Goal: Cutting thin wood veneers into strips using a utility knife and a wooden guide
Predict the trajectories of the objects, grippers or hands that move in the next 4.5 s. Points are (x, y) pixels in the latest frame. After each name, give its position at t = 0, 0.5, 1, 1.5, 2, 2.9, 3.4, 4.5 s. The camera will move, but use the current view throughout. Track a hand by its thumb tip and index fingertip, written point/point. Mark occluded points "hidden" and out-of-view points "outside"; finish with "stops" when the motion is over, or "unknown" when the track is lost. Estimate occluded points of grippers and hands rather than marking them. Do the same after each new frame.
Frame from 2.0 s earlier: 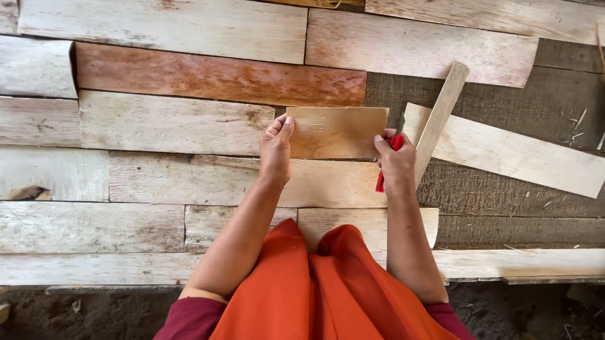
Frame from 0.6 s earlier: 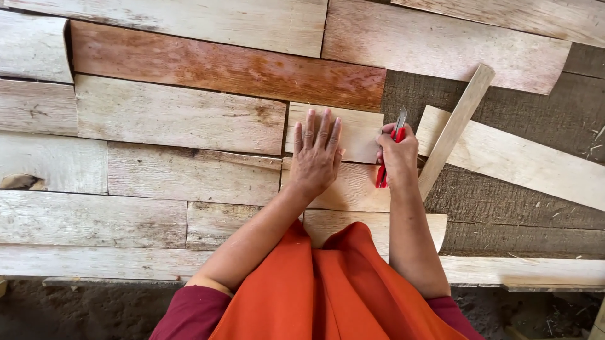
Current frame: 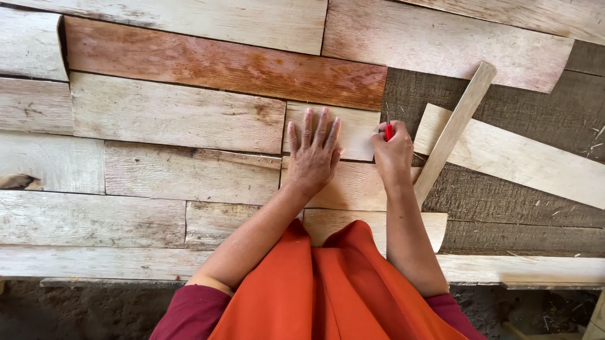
red utility knife: (389, 134) (391, 134) (390, 134) (390, 134) (389, 134) (392, 121) (388, 114) (387, 166)
short pale veneer rectangle: (332, 132) (333, 130) (335, 129) (335, 128) (335, 129) (345, 135) (342, 122) (343, 177)
left hand: (341, 150)/(339, 120) (340, 150)/(338, 119) (341, 150)/(339, 120) (341, 150)/(338, 119) (343, 150)/(338, 119) (349, 135)/(344, 104) (348, 135)/(344, 103) (352, 197)/(355, 183)
right hand: (375, 138)/(376, 132) (373, 141)/(378, 135) (371, 142)/(378, 136) (373, 141)/(378, 135) (373, 139)/(378, 133) (381, 118)/(390, 108) (385, 116)/(389, 102) (379, 180)/(386, 164)

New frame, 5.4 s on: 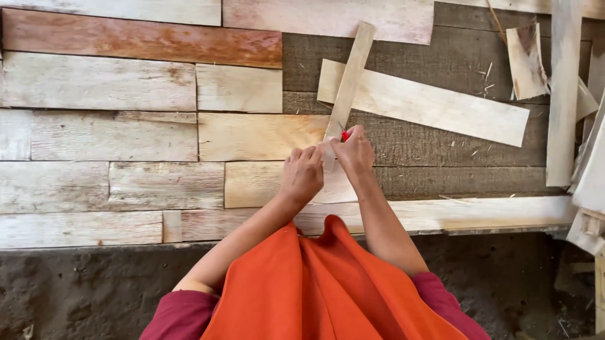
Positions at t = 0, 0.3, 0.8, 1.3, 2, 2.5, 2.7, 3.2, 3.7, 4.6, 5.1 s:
red utility knife: (345, 136) (353, 134) (359, 135) (346, 124) (381, 118) (378, 109) (378, 108) (379, 102) (364, 118) (396, 104) (389, 104)
narrow wooden guide slat: (346, 93) (325, 92) (308, 107) (309, 114) (375, 175) (369, 178) stops
long wide pale veneer sheet: (422, 102) (422, 102) (422, 102) (422, 102) (422, 102) (383, 116) (382, 114) (379, 116) (354, 96) (348, 82) (343, 71)
left hand: (321, 165)/(321, 146) (321, 145)/(307, 124) (318, 137)/(308, 114) (319, 137)/(308, 113) (384, 183)/(389, 166) (376, 154)/(375, 144) (376, 153)/(376, 146) (375, 153)/(375, 150) (391, 147)/(389, 129) (354, 115)/(360, 117) (353, 114)/(349, 110)
right hand: (334, 141)/(348, 137) (339, 135)/(346, 133) (350, 138)/(354, 128) (335, 125)/(335, 119) (379, 128)/(381, 97) (381, 127)/(382, 106) (382, 125)/(383, 104) (382, 119)/(382, 102) (362, 123)/(363, 109) (390, 107)/(392, 106) (381, 114)/(388, 92)

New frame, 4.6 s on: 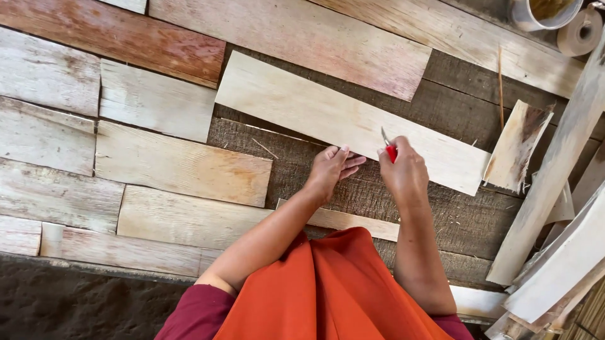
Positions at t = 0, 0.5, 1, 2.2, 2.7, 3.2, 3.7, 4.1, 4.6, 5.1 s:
red utility knife: (390, 152) (383, 148) (381, 149) (354, 141) (348, 140) (368, 138) stops
long wide pale veneer sheet: (352, 123) (353, 118) (353, 117) (341, 111) (342, 109) stops
left hand: (343, 148)/(348, 149) (344, 149)/(341, 144) (335, 147)/(333, 118) (333, 143)/(331, 113) (333, 144)/(330, 112) (335, 142)/(329, 110) (336, 141)/(326, 108) (335, 140)/(322, 107) (334, 139)/(318, 106) (333, 139)/(317, 106)
right hand: (384, 154)/(386, 152) (373, 156)/(385, 135) (379, 154)/(385, 132) (351, 144)/(357, 121) (347, 142)/(353, 117) (365, 137)/(375, 115) (359, 141)/(371, 120) (356, 142)/(373, 120) (360, 142)/(362, 143) (359, 143)/(362, 142)

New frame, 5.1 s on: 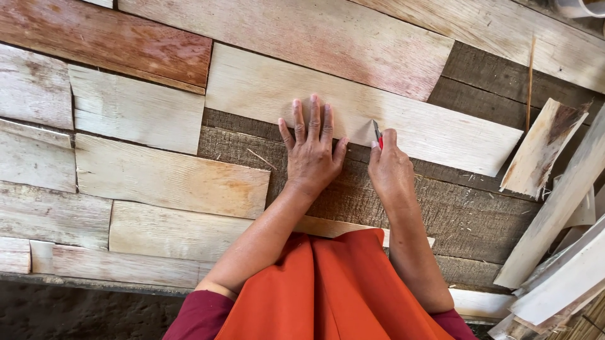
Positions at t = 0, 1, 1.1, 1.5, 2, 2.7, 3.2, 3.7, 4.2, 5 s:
red utility knife: (380, 141) (380, 141) (379, 141) (379, 140) (379, 142) (391, 155) (371, 213) (372, 220) (433, 213) (520, 203)
narrow wooden guide slat: (356, 231) (356, 231) (356, 231) (356, 231) (356, 231) (356, 231) (363, 223) (341, 206) (351, 210) (422, 193)
long wide pale veneer sheet: (362, 110) (361, 110) (361, 110) (361, 110) (362, 111) (358, 108) (343, 106) stops
short veneer offcut with dark stain: (542, 147) (542, 147) (542, 147) (542, 147) (542, 147) (542, 147) (542, 147) (542, 147) (542, 147) (524, 158)
left hand: (345, 139)/(329, 104) (346, 139)/(329, 103) (345, 139)/(329, 103) (345, 139)/(328, 103) (344, 139)/(328, 103) (346, 139)/(331, 103) (346, 186)/(357, 170) (367, 221)/(380, 204) (409, 235)/(427, 223) (498, 203)/(503, 184)
right hand: (374, 145)/(377, 144) (379, 145)/(378, 141) (377, 145)/(377, 143) (376, 146)/(376, 144) (375, 147)/(376, 145) (380, 158)/(389, 143) (365, 232)/(372, 204) (370, 227)/(374, 211) (389, 244)/(388, 225) (512, 202)/(528, 193)

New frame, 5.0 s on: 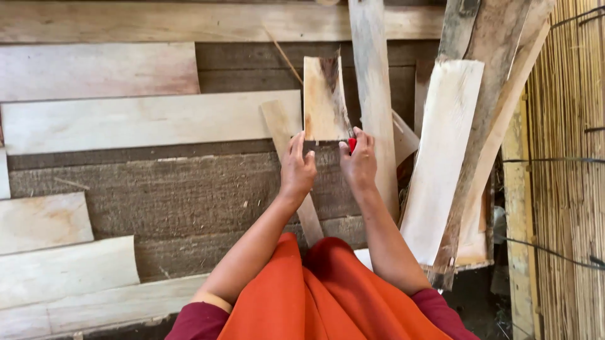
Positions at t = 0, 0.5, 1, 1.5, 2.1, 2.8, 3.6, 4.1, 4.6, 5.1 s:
red utility knife: (352, 144) (408, 140) (347, 129) (345, 115) (429, 137) (425, 159) (431, 156) (437, 152) (367, 168) (212, 186)
narrow wooden guide slat: (294, 174) (294, 174) (301, 167) (296, 160) (349, 160) (104, 178) stops
short veneer offcut with dark stain: (325, 98) (375, 102) (440, 130) stops
long narrow veneer strip with knot: (372, 76) (372, 76) (372, 76) (372, 76) (372, 76) (403, 83) (415, 94) (388, 96) (380, 98) (210, 129)
thin long wood sliver: (286, 60) (286, 60) (301, 65) (307, 61) (419, 70) (397, 104) stops
left hand: (310, 153)/(303, 131) (350, 143)/(344, 125) (318, 147)/(306, 132) (303, 151)/(274, 119) (360, 161)/(341, 121) (398, 147)/(390, 143) (382, 164)/(379, 143) (360, 150)/(358, 131) (303, 167)/(311, 152) (154, 186)/(132, 158)
right hand: (342, 146)/(354, 131) (396, 135)/(413, 117) (333, 132)/(350, 124) (342, 121)/(350, 115) (420, 144)/(431, 141) (418, 158)/(422, 145) (416, 147)/(418, 143) (421, 148)/(424, 140) (351, 151)/(363, 145) (206, 157)/(214, 164)

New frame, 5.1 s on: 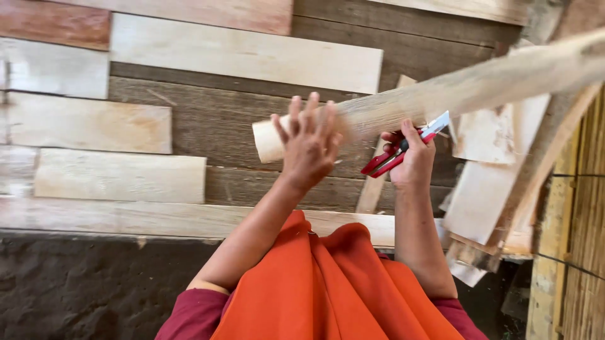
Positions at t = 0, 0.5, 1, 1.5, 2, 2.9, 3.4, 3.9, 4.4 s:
red utility knife: (402, 148) (312, 138) (301, 132) (297, 131) (300, 134) (317, 112) (315, 108) (311, 104) (311, 112)
long narrow veneer strip with knot: (444, 94) (334, 98) (310, 93) (303, 90) (302, 92) (297, 90) stops
left hand: (337, 134)/(333, 103) (251, 116)/(263, 76) (262, 104)/(256, 79) (260, 102)/(252, 76) (261, 101)/(249, 75) (262, 101)/(251, 75) (262, 100)/(247, 73) stops
right hand: (409, 120)/(411, 128) (320, 110)/(319, 115) (304, 107)/(303, 107) (300, 105)/(300, 107) (302, 107)/(302, 114) (300, 104)/(311, 89) (300, 104)/(313, 82) (301, 106)/(310, 75) (302, 114)/(313, 83)

